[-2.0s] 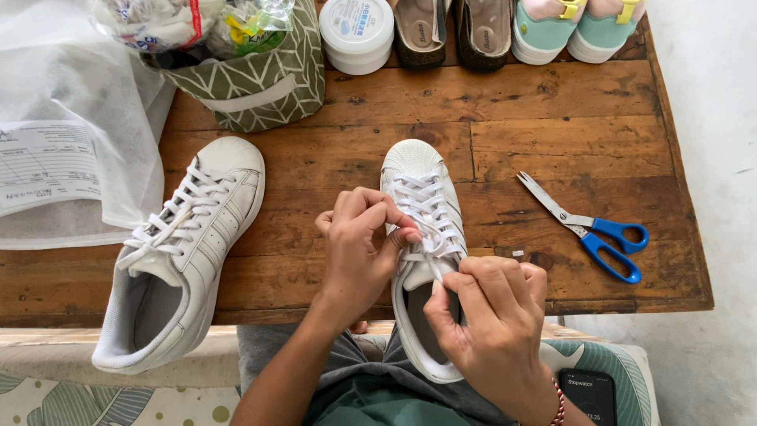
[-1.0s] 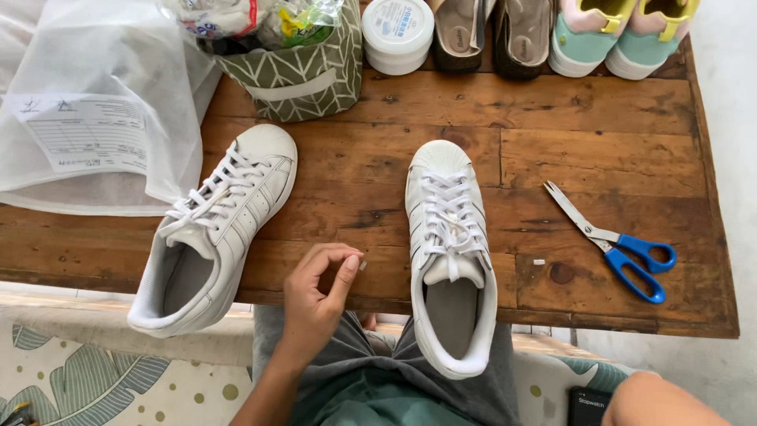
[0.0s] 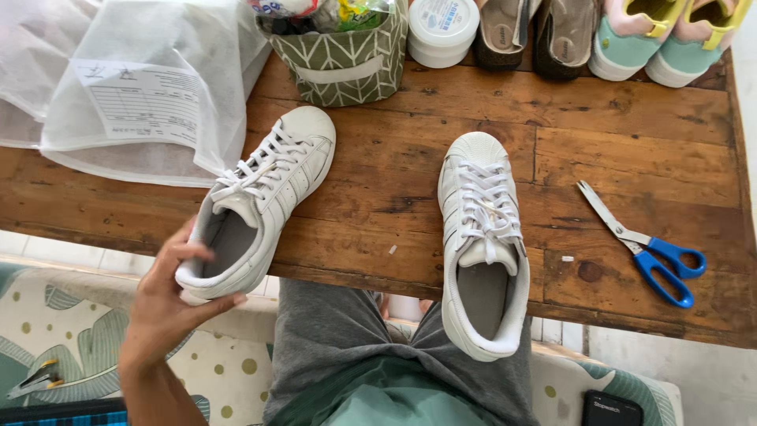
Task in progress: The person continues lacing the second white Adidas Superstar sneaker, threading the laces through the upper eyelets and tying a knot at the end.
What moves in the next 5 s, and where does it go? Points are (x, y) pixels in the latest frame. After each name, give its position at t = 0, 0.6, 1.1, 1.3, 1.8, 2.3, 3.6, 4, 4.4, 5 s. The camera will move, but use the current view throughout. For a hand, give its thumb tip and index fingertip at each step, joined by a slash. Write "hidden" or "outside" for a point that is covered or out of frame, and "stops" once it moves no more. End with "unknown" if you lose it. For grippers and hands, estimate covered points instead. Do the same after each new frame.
white Adidas sneaker (right foot): (484, 241) (484, 243) (587, 190) (597, 180) stops
white Adidas sneaker (left foot): (257, 204) (290, 194) (438, 227) (448, 236) (450, 245) stops
white shoelace: (251, 176) (251, 176) (251, 176) (251, 176) (457, 219) (488, 225) (461, 218) (480, 215) (461, 222) (455, 217)
left hand: (238, 298)/(213, 259) (285, 321)/(227, 316) (457, 340)/(406, 335) (471, 337)/(426, 334) (439, 343)/(420, 285) (449, 248)/(455, 240) (427, 184)/(464, 195) (493, 178)/(461, 195) (462, 203)/(443, 206) (458, 196)/(439, 210)
right hand: (591, 406)/(555, 401) (466, 355)/(497, 346) (566, 298)/(591, 280) (579, 281)/(645, 246) (491, 227)/(480, 215) (598, 143)/(606, 132) (488, 224)/(473, 220) (493, 216)/(492, 212) (487, 222)/(499, 208) (461, 225)/(456, 207)

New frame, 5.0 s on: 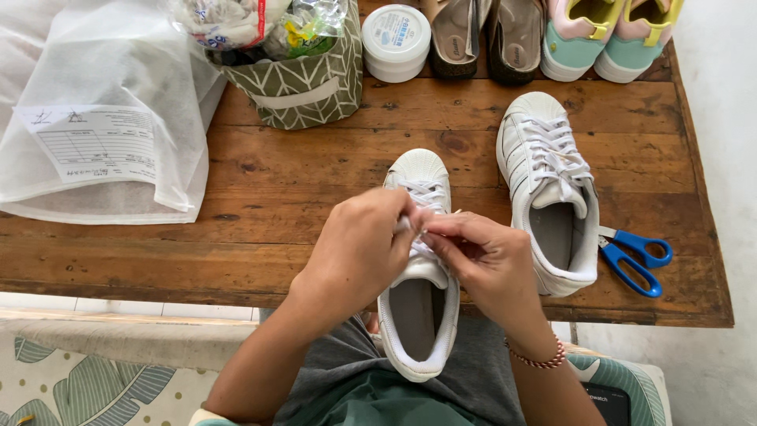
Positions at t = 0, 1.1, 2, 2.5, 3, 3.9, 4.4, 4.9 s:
left hand: (421, 214)/(404, 229) (415, 243)/(412, 234) (409, 241)/(411, 236) (410, 251)/(408, 248) (404, 243)/(398, 213) (418, 237)/(420, 235) (424, 214)/(403, 195) (421, 246)/(415, 234)
right hand: (427, 242)/(420, 225) (414, 234)/(418, 238) (425, 244)/(421, 238) (419, 237)/(410, 233) (421, 248)/(419, 240) (422, 230)/(426, 234) (422, 225)/(426, 206) (429, 229)/(422, 221)

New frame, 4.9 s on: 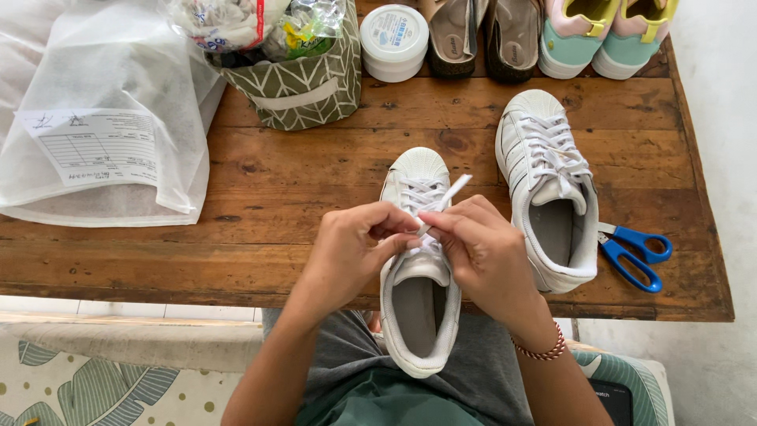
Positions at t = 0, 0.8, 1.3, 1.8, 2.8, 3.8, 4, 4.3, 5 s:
left hand: (421, 244)/(415, 232) (407, 238)/(404, 207) (412, 237)/(418, 227) (417, 237)/(409, 237) (421, 227)/(410, 235) (406, 245)/(397, 244) (406, 241)/(398, 242) (405, 242)/(396, 243) (425, 202)/(421, 209)
right hand: (428, 227)/(421, 219) (437, 227)/(438, 224) (421, 242)/(418, 236) (433, 227)/(432, 231) (425, 255)/(416, 243) (443, 258)/(444, 252) (444, 243)/(437, 241) (448, 231)/(444, 232) (436, 249)/(435, 239)

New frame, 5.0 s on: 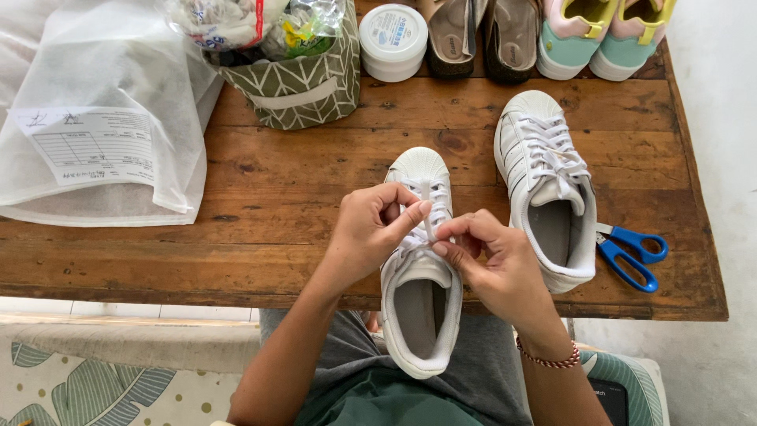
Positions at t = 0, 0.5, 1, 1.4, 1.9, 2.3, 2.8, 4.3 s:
left hand: (426, 204)/(421, 212) (420, 202)/(417, 208) (423, 193)/(418, 196) (429, 216)/(428, 211) (449, 226)/(438, 223) (434, 256)/(421, 205) (412, 271)/(394, 253) (373, 244)/(407, 218)
right hand: (437, 251)/(436, 242) (414, 266)/(420, 260) (431, 262)/(428, 261) (439, 253)/(449, 236) (422, 257)/(433, 237) (446, 243)/(448, 240) (447, 270)/(438, 254) (472, 248)/(478, 244)

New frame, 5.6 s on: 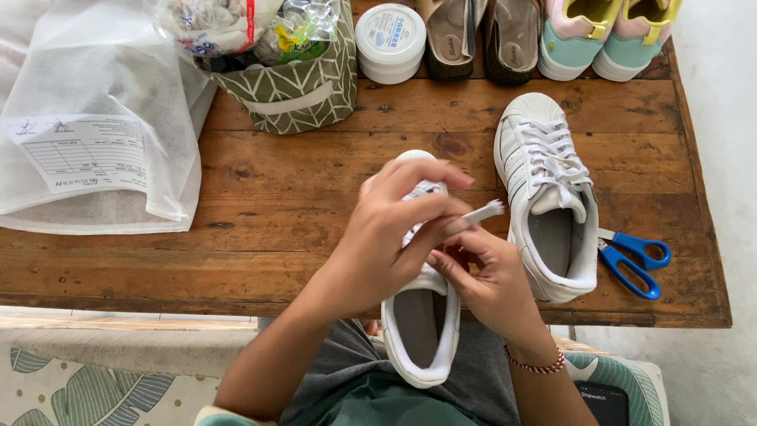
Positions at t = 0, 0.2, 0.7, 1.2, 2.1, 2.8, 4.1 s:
white shoelace: (442, 231) (439, 216) (419, 241) (423, 242) (422, 248) (425, 237) (415, 238)
left hand: (450, 216)/(465, 222) (480, 208)/(485, 206) (416, 246)/(408, 248) (424, 236)/(416, 241) (389, 253)/(382, 259) (434, 235)/(425, 238) (412, 216)/(395, 221)
right hand: (431, 255)/(434, 259) (430, 249)/(437, 257) (422, 247)/(415, 232) (417, 248)/(432, 240) (459, 240)/(456, 260) (430, 246)/(436, 242) (429, 250)/(424, 248)

